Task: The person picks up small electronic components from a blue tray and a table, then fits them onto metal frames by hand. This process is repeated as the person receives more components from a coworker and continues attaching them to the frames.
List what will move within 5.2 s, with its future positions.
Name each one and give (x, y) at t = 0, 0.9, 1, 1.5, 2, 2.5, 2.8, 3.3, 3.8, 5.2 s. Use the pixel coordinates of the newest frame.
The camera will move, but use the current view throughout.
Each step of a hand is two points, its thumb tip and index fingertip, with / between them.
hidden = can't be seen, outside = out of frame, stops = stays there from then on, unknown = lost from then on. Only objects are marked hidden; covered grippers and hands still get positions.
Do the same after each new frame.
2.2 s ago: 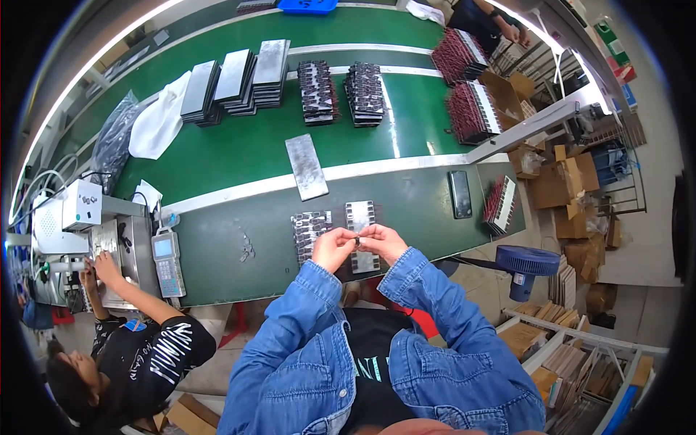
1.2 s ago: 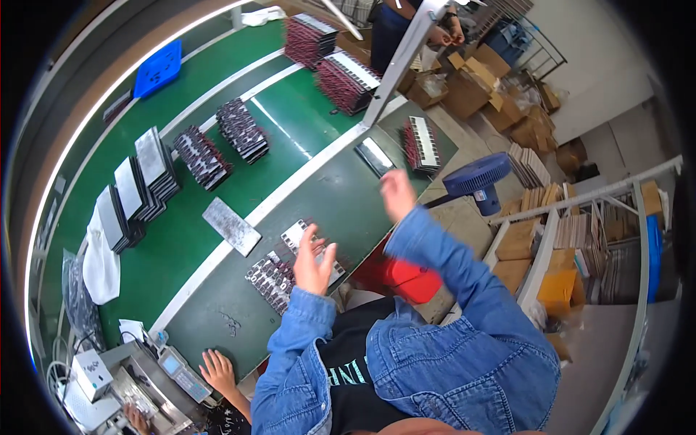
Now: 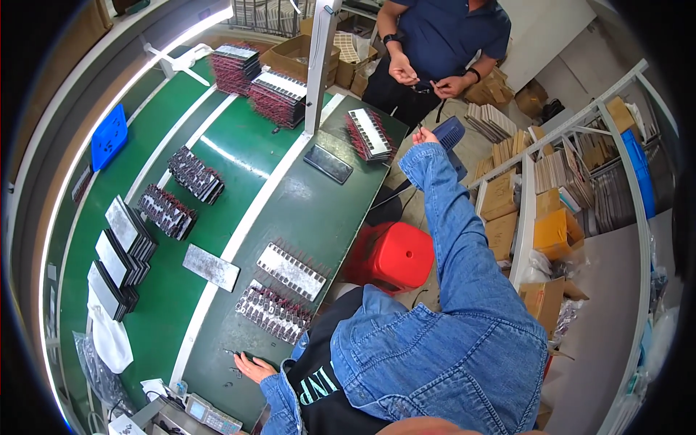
small black electronic component: (420, 127) (408, 133) (407, 132) (406, 133) (405, 137) hidden hidden hidden hidden hidden
small black electronic component: hidden hidden hidden hidden hidden hidden (234, 357) (234, 357) (237, 352) (245, 346)
right hand: (420, 126)/(420, 129) (427, 139)/(409, 135) (430, 141)/(409, 135) (431, 142)/(408, 137) (431, 140)/(410, 137) (436, 123)/(419, 122) (429, 121)/(415, 121) (343, 204)/(339, 206) (318, 262)/(316, 263) (289, 273)/(285, 274)

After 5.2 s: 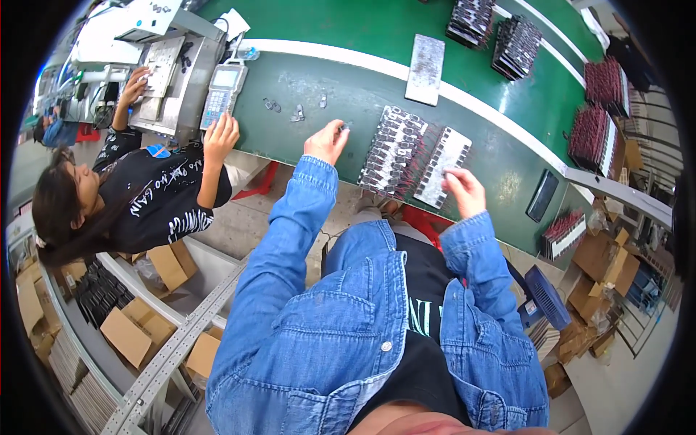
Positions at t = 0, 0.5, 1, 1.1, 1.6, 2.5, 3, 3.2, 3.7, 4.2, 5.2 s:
small black electronic component: (345, 127) (417, 169) (436, 181) (438, 185) (444, 193) (445, 193) (448, 175) (465, 179) (469, 152) (462, 138) (463, 145)
left hand: (346, 134)/(341, 126) (408, 170)/(409, 158) (426, 183)/(431, 170) (428, 186)/(433, 174) (434, 194)/(440, 181) (435, 190)/(438, 184) (430, 133)/(431, 121) outside (366, 149)/(368, 145) (364, 186)/(368, 181) (296, 112)/(291, 113)
right hand: (449, 176)/(446, 170) (421, 171)/(420, 165) (442, 179)/(443, 172) (443, 182)/(442, 176) (447, 190)/(446, 184) (445, 193)/(449, 185) (445, 180)/(446, 172) (463, 183)/(464, 171) (471, 155)/(471, 149) (466, 139)/(467, 135) (470, 156)/(473, 152)

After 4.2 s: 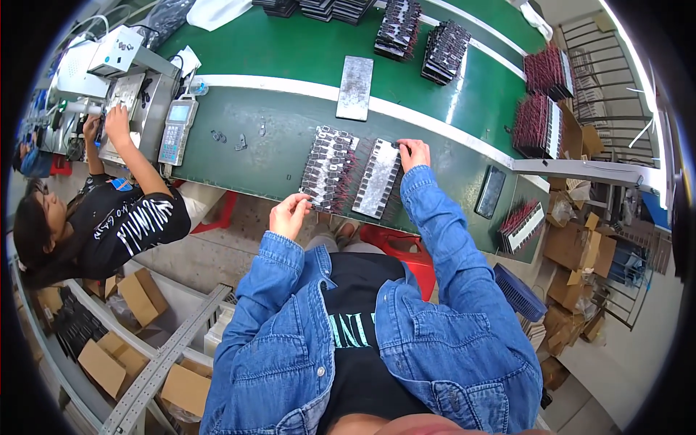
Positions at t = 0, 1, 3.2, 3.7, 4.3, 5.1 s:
small black electronic component: hidden (232, 141) (347, 188) (342, 192) stops
left hand: (304, 202)/(307, 197) (241, 140)/(237, 141) (353, 192)/(354, 179) (346, 196)/(347, 182) (343, 196)/(346, 181) (351, 193)/(352, 185)
right hand: (402, 146)/(403, 142) (406, 161)/(409, 157) (372, 181)/(370, 176) (358, 191)/(357, 186) stops

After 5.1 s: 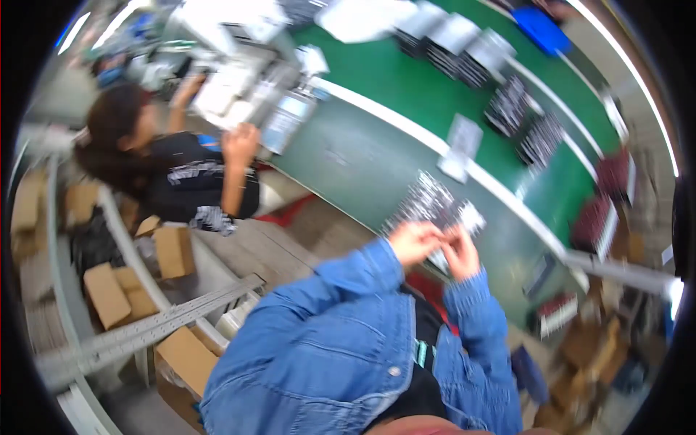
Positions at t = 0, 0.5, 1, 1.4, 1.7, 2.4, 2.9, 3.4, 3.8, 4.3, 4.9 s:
small black electronic component: (444, 238) (441, 250) (479, 236) (480, 219) stops
small black electronic component: hidden hidden hidden hidden hidden (361, 155) (369, 163) (376, 172) (432, 215) (435, 231) (429, 245)
left hand: (439, 243)/(441, 236) (441, 246)/(441, 241) (424, 247)/(428, 240) (421, 254)/(424, 252) (415, 248)/(418, 246) (367, 159)/(360, 154) (374, 176)/(372, 170) (376, 177)/(372, 170) (423, 219)/(425, 208) (429, 234)/(435, 225) (424, 247)/(426, 242)
right hand: (439, 244)/(445, 238) (446, 247)/(448, 243) (475, 235)/(478, 235) (478, 219)/(481, 219) (476, 227)/(479, 225) (474, 228)/(478, 225) (482, 238)/(485, 234) (451, 249)/(450, 243) (440, 223)/(440, 217) (444, 233)/(444, 228) (435, 248)/(438, 240)

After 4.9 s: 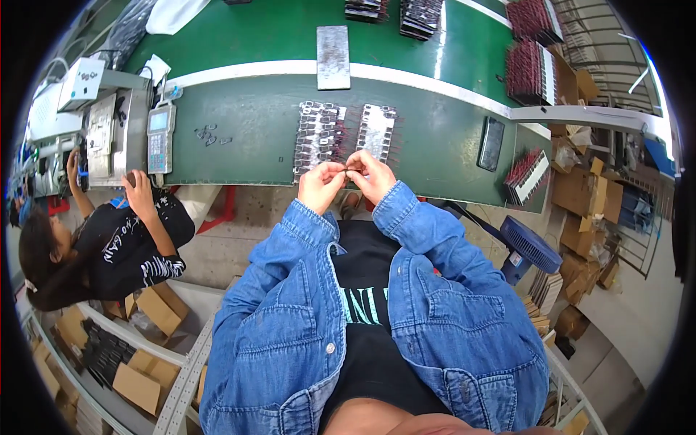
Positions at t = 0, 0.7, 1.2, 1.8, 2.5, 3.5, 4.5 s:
small black electronic component: (346, 170) (374, 137) hidden hidden hidden hidden hidden
small black electronic component: hidden hidden hidden hidden hidden (329, 140) (345, 158)
left hand: (342, 173)/(343, 167) (365, 140)/(365, 137) (379, 118)/(376, 118) (226, 143)/(222, 141) (243, 135)/(239, 136) (320, 145)/(313, 133) (339, 159)/(342, 154)
right hand: (353, 169)/(352, 160) (397, 132)/(400, 128) (412, 171)/(416, 166) (407, 161)/(406, 155) (365, 157)/(362, 152) (347, 148)/(346, 146) (352, 161)/(354, 157)

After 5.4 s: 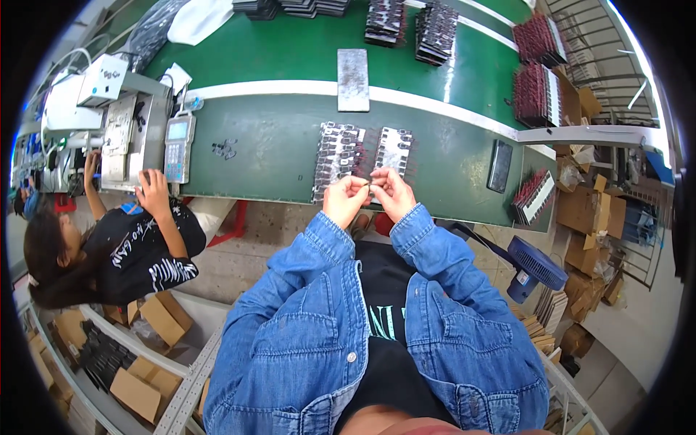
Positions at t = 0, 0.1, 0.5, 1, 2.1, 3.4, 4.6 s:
small black electronic component: (370, 185) (372, 187) (402, 154) (406, 150) hidden hidden hidden
left hand: (366, 188)/(367, 185) (370, 190)/(369, 185) (369, 195)/(369, 184) (367, 196)/(370, 193) (246, 158)/(243, 153) (355, 188)/(358, 175) (353, 178)/(355, 163)
right hand: (373, 188)/(375, 181) (377, 190)/(379, 185) (403, 152)/(411, 152) (406, 151)/(414, 155) (415, 160)/(418, 158) (376, 175)/(370, 175) (370, 171)/(369, 165)

